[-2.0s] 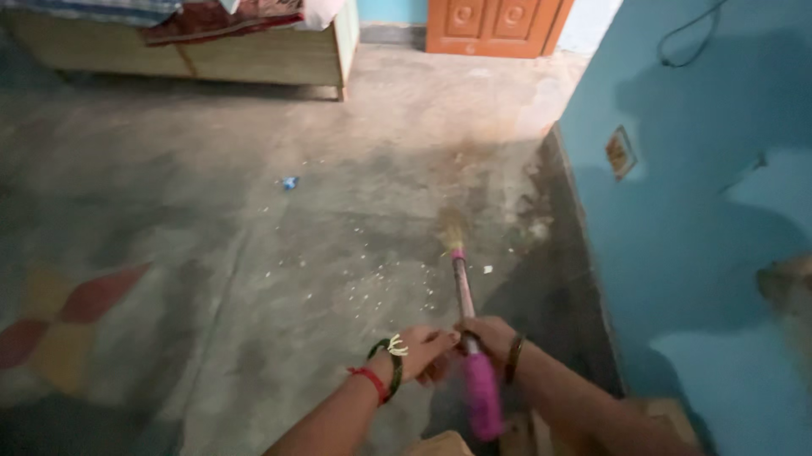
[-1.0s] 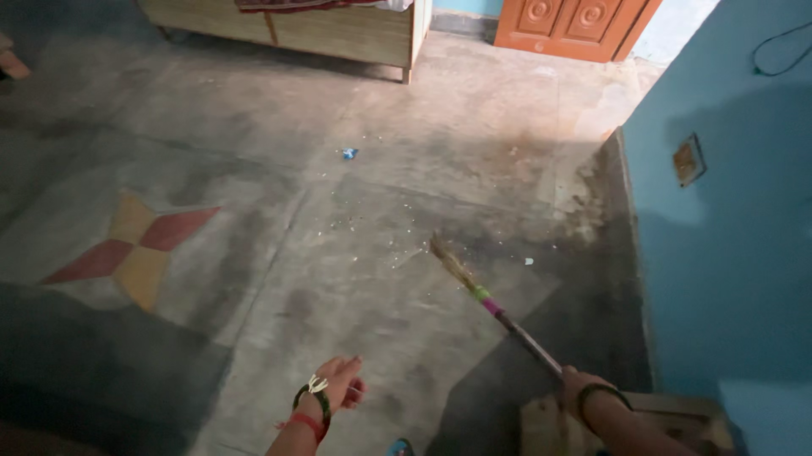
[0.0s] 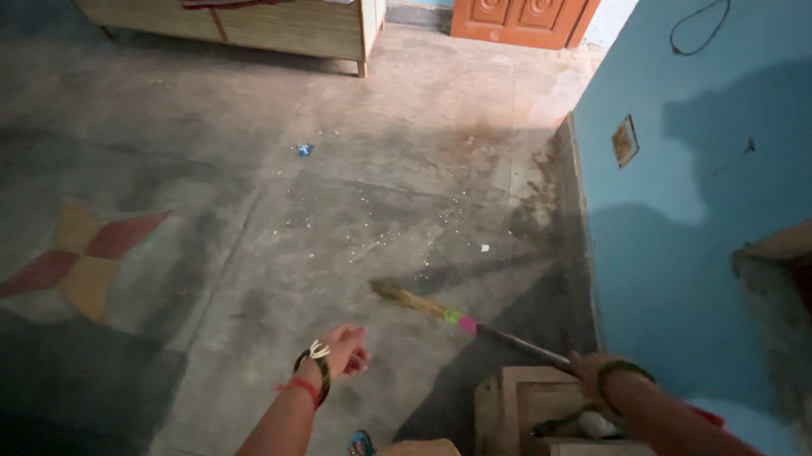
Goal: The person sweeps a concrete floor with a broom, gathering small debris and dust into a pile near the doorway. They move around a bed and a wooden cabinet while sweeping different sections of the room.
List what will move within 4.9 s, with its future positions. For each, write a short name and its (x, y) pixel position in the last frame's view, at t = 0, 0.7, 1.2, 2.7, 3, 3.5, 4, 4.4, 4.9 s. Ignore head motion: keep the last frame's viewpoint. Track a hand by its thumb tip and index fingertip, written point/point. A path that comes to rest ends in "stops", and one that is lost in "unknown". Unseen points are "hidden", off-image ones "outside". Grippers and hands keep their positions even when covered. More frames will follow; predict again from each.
grass broom with pink handle: (495, 336) (531, 346) (508, 328) (433, 286) (377, 319) (400, 279) (351, 310) (383, 263) (351, 296)
left hand: (362, 329)/(363, 338) (378, 330)/(380, 335) (382, 340)/(382, 350) (328, 335)/(330, 335) (328, 321)/(332, 325) (303, 325)/(310, 331) (292, 303)/(299, 308) (295, 295)/(303, 298) (277, 298)/(284, 304)
right hand: (583, 386)/(577, 365) (629, 387)/(619, 367) (586, 398)/(579, 376) (454, 343)/(457, 326) (427, 354)/(422, 340) (416, 326)/(417, 320) (384, 332)/(384, 330) (401, 303)/(406, 295) (382, 321)/(385, 322)

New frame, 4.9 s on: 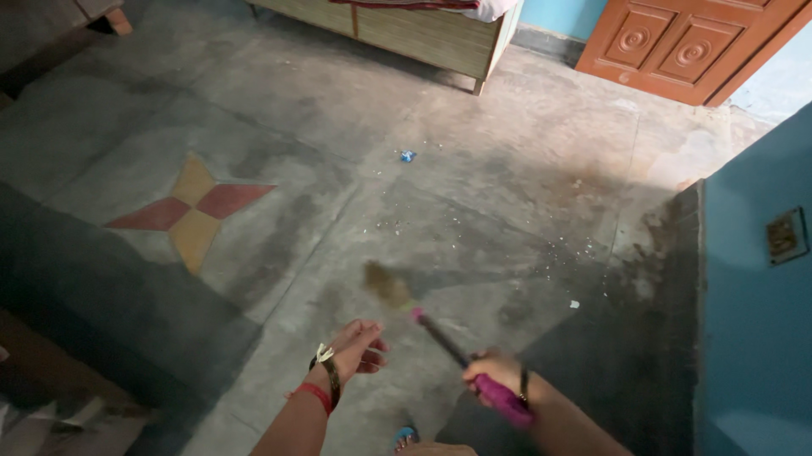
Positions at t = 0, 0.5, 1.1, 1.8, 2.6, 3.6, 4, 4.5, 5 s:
grass broom with pink handle: (438, 334) (415, 316) (425, 280) (401, 279) (467, 287) (436, 236) (392, 251) (445, 218) (419, 237)
left hand: (378, 326)/(380, 331) (368, 323)/(370, 328) (334, 326)/(340, 331) (303, 338)/(311, 340) (335, 323)/(342, 326) (350, 276)/(355, 282) (363, 251)/(368, 258) (369, 244)/(373, 251) (374, 234)/(376, 242)
right hand: (467, 373)/(467, 372) (447, 363)/(452, 343) (428, 322)/(431, 323) (425, 305)/(428, 314) (482, 316)/(486, 323) (434, 269)/(437, 274) (425, 268)/(425, 275) (440, 246)/(444, 252) (438, 257)/(444, 263)

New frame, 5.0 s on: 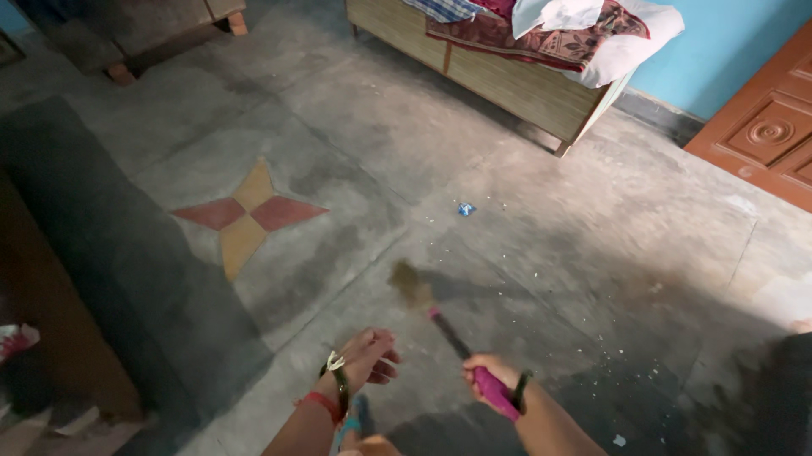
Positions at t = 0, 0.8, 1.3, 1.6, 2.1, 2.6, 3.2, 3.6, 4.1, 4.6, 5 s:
grass broom with pink handle: (448, 332) (422, 298) (403, 267) (383, 284) (419, 255) (451, 266) (436, 256) (453, 238) (461, 248) (434, 233) (474, 233)
crumpled blue wrapper: (467, 209) (467, 209) (467, 209) (467, 209) (467, 209) (467, 209) (467, 209) (467, 209) (467, 209) (467, 209) (509, 198)
left hand: (391, 334)/(394, 339) (359, 272)/(364, 279) (352, 269)/(358, 275) (343, 265)/(350, 273) (348, 270)/(353, 276) (348, 254)/(353, 260) (362, 241)/(366, 251) (375, 238)/(380, 247) (380, 229)/(382, 239) (384, 226)/(387, 236) (386, 228)/(388, 238)
right hand: (464, 362)/(468, 371) (436, 327)/(432, 337) (406, 305)/(417, 302) (401, 311)/(401, 317) (419, 291)/(422, 295) (441, 292)/(440, 297) (441, 282)/(441, 290) (441, 269)/(443, 273) (446, 267)/(446, 272) (445, 259)/(445, 265) (451, 259)/(468, 260)

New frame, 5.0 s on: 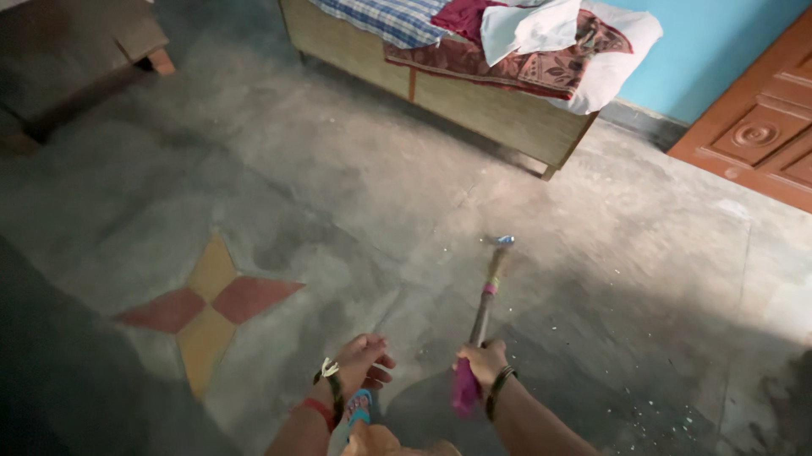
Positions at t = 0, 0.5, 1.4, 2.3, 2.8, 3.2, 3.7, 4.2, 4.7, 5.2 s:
grass broom with pink handle: (482, 314) (433, 304) (452, 296) (450, 275) (444, 255) (513, 276) (490, 253) (524, 221) (519, 237) (494, 183)
crumpled blue wrapper: (504, 239) (643, 229) stops
left hand: (383, 338)/(386, 343) (365, 292)/(369, 297) (356, 275)/(361, 284) (352, 260)/(355, 269) (392, 242)/(395, 251) (415, 239)/(416, 249) (455, 228)/(452, 239) (464, 194)/(464, 207) (472, 173)/(472, 184) (469, 165)/(470, 178)
right hand: (460, 351)/(479, 347) (446, 338)/(449, 334) (448, 324)/(447, 328) (446, 299)/(443, 306) (449, 292)/(452, 292) (491, 300)/(504, 302) (500, 282)/(499, 286) (506, 252)/(520, 258) (510, 259)/(517, 268) (492, 207)/(502, 212)

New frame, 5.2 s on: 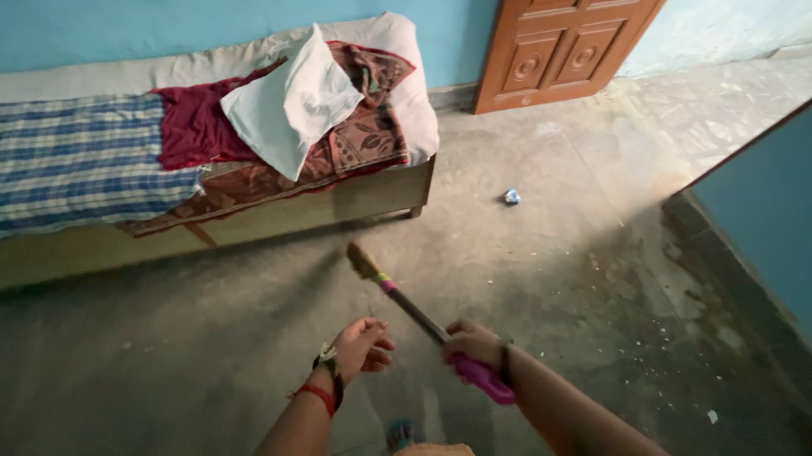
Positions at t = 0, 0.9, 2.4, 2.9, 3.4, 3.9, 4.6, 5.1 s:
grass broom with pink handle: (415, 313) (428, 302) (493, 350) (568, 385) (566, 448) outside outside outside
left hand: (380, 323)/(387, 328) (364, 325)/(370, 332) (432, 330)/(433, 337) (449, 353)/(448, 359) (487, 370)/(484, 374) (502, 379)/(497, 382) (526, 400)/(519, 401) (592, 430)/(577, 426)
right hand: (444, 353)/(446, 334) (447, 344)/(446, 344) (528, 424)/(528, 399) outside outside outside outside outside

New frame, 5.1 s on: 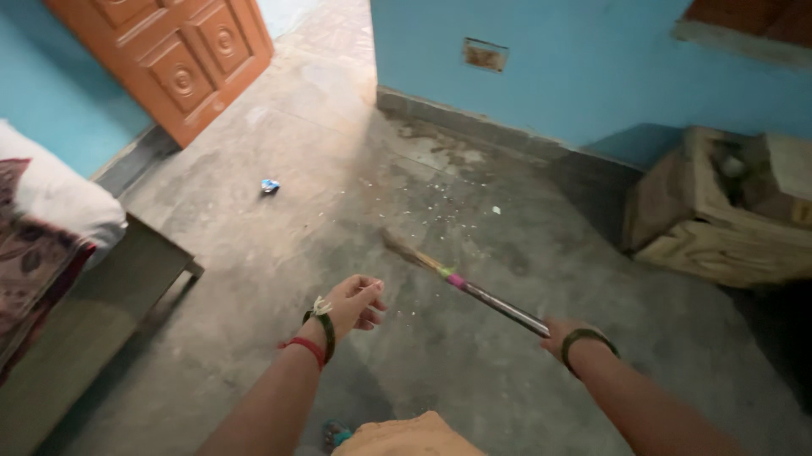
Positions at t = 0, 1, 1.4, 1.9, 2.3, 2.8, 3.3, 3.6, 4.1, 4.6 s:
grass broom with pink handle: (480, 294) (499, 322) (489, 319) (413, 325) (410, 314) (416, 347) (406, 405) (350, 345) (363, 359) (350, 310)
left hand: (379, 283)/(379, 289) (383, 278)/(382, 284) (378, 268)/(378, 275) (329, 225)/(333, 231) (306, 236)/(310, 241) (322, 274)/(331, 276) (317, 284)/(328, 288) (297, 258)/(305, 264) (288, 237)/(296, 244) (289, 235)/(297, 242)
right hand: (545, 343)/(549, 334) (583, 373)/(591, 362) (557, 358)/(560, 344) (485, 368)/(492, 359) (444, 396)/(453, 390) (419, 450)/(438, 449) (367, 422)/(363, 428) (313, 401)/(334, 399) (318, 382)/(328, 395) (308, 369)/(347, 361)

